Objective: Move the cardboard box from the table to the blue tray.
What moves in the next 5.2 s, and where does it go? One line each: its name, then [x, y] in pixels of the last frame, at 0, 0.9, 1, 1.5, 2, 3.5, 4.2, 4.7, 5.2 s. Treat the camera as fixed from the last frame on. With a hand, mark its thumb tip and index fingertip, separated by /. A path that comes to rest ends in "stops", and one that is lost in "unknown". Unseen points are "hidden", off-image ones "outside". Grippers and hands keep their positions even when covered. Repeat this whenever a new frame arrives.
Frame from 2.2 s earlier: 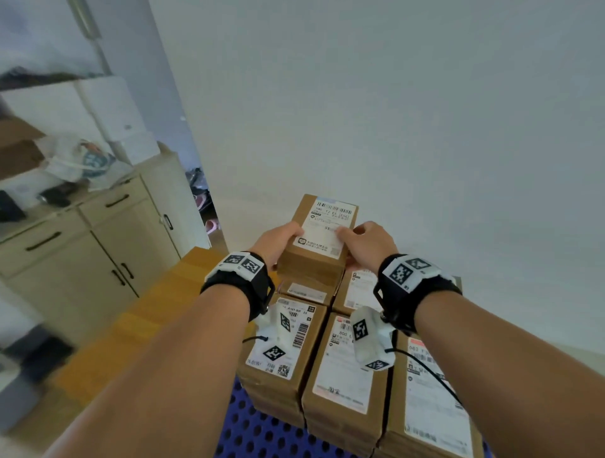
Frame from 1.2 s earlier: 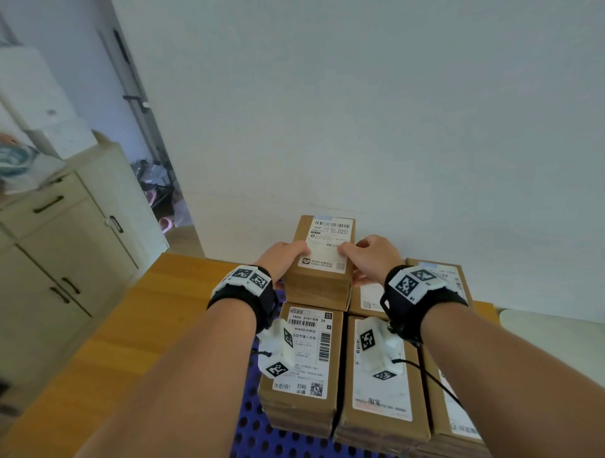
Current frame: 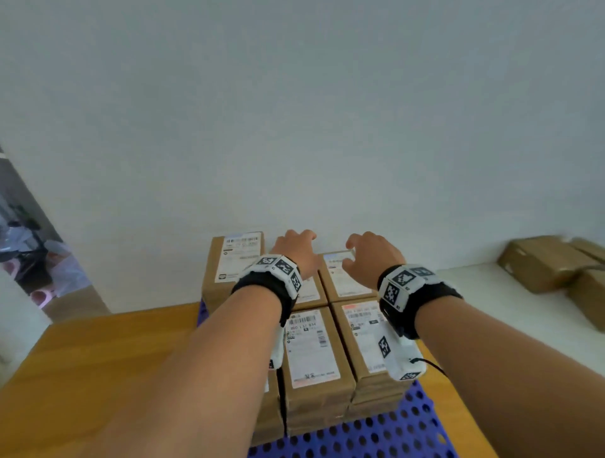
cardboard box with white label: [534, 264] [534, 264] [534, 264] [534, 264] [534, 264] [524, 266] [521, 250] [517, 227] [493, 247]
left hand: [319, 255]/[313, 234] [567, 286]/[551, 262] [580, 289]/[562, 266] [576, 265]/[561, 250] [561, 260]/[546, 249] [541, 276]/[497, 251] [527, 251]/[521, 253] [519, 237]/[506, 238] [473, 239]/[475, 251]
right hand: [343, 254]/[347, 243] outside outside outside [589, 262]/[583, 253] [556, 266]/[541, 261] [535, 241]/[530, 249] [524, 215]/[510, 233] [500, 232]/[491, 252]

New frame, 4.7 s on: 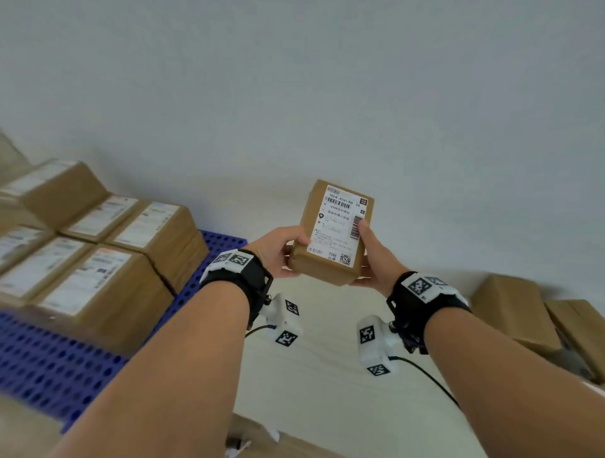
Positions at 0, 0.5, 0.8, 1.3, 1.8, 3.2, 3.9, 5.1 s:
cardboard box with white label: [335, 231] [188, 225] [96, 216] [69, 177] [111, 188] [126, 204] [126, 194] [126, 194]
left hand: [310, 243]/[311, 240] [139, 213]/[149, 229] [18, 208]/[37, 220] outside [40, 173]/[53, 168] [43, 188]/[58, 174] [65, 191]/[88, 172] [352, 358]/[369, 324]
right hand: [359, 220]/[340, 239] [187, 216]/[176, 238] [71, 216]/[73, 240] [37, 167]/[59, 194] [79, 171]/[93, 195] [85, 182]/[97, 200] [92, 216]/[119, 197] [396, 404]/[426, 373]

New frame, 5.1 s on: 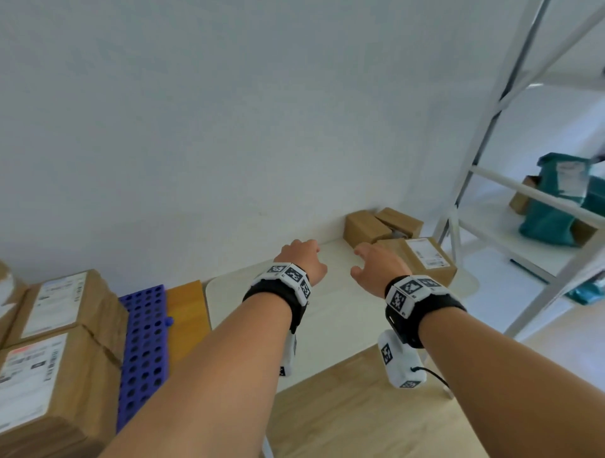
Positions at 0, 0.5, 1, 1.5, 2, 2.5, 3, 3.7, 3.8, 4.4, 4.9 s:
cardboard box with white label: [400, 223] [400, 223] [400, 223] [392, 223] [392, 225] [391, 196] [359, 199] [329, 225] [326, 234] [247, 245] [96, 256]
left hand: [322, 263]/[318, 246] [359, 234]/[354, 224] [362, 222]/[356, 216] [376, 214]/[373, 215] [374, 218]/[374, 219] [377, 196]/[366, 199] [337, 197]/[335, 210] [309, 222]/[310, 232] [304, 231]/[305, 242] [218, 242]/[219, 254] [58, 252]/[61, 268]
right hand: [353, 265]/[356, 249] [386, 236]/[384, 234] [391, 224]/[391, 220] [395, 223]/[399, 211] [392, 228]/[398, 211] [393, 195]/[402, 178] [362, 196]/[375, 180] [338, 221]/[351, 211] [335, 229]/[346, 219] [258, 240]/[269, 231] [104, 248]/[137, 246]

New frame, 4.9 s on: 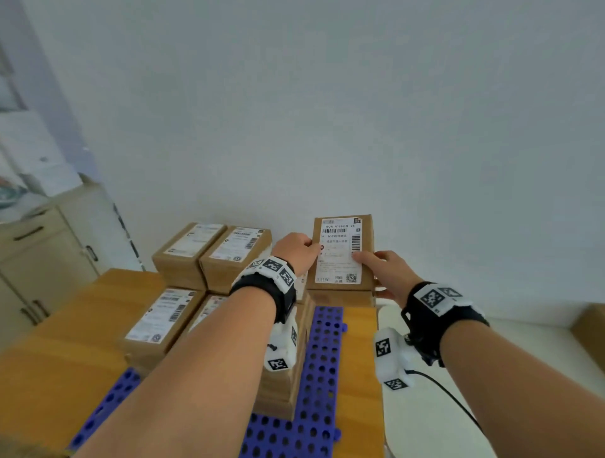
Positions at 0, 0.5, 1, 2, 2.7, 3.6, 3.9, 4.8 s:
cardboard box with white label: [342, 258] [283, 252] [282, 259] [287, 263] stops
cardboard box with red-marked white label: [592, 332] [592, 332] [592, 332] [592, 332] [592, 332] [592, 332] [592, 332] outside
left hand: [319, 244]/[315, 257] [268, 240]/[265, 230] [268, 247]/[269, 236] [284, 240]/[291, 231] [485, 306]/[481, 291] outside [599, 310]/[592, 301] outside/[585, 322]
right hand: [350, 254]/[364, 258] [295, 243]/[306, 259] [296, 251]/[301, 266] [327, 255]/[340, 251] [561, 334]/[559, 324] outside outside outside

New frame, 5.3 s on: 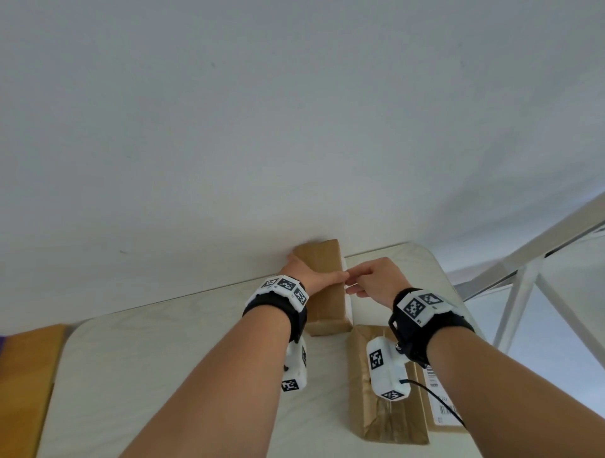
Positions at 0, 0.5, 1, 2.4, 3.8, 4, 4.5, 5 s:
cardboard box with red-marked white label: [324, 286] [288, 299] [204, 316] hidden hidden hidden hidden hidden
left hand: [347, 274]/[290, 259] [294, 274]/[268, 278] [179, 287]/[194, 300] unknown
right hand: [366, 283]/[344, 279] [323, 271]/[314, 273] [240, 292]/[249, 308] unknown

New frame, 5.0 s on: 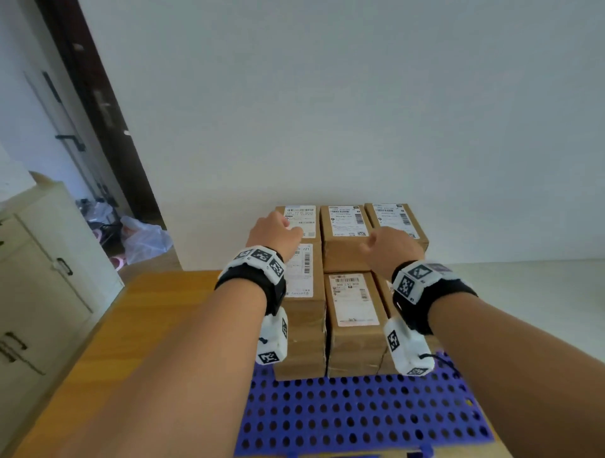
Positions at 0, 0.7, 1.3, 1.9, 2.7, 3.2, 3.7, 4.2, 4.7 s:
left hand: [295, 228]/[293, 229] [523, 285]/[514, 262] outside outside outside outside outside/[589, 271] outside/[585, 269] [604, 255]/outside
right hand: [365, 242]/[369, 249] [581, 300]/[571, 288] outside outside outside outside outside outside outside

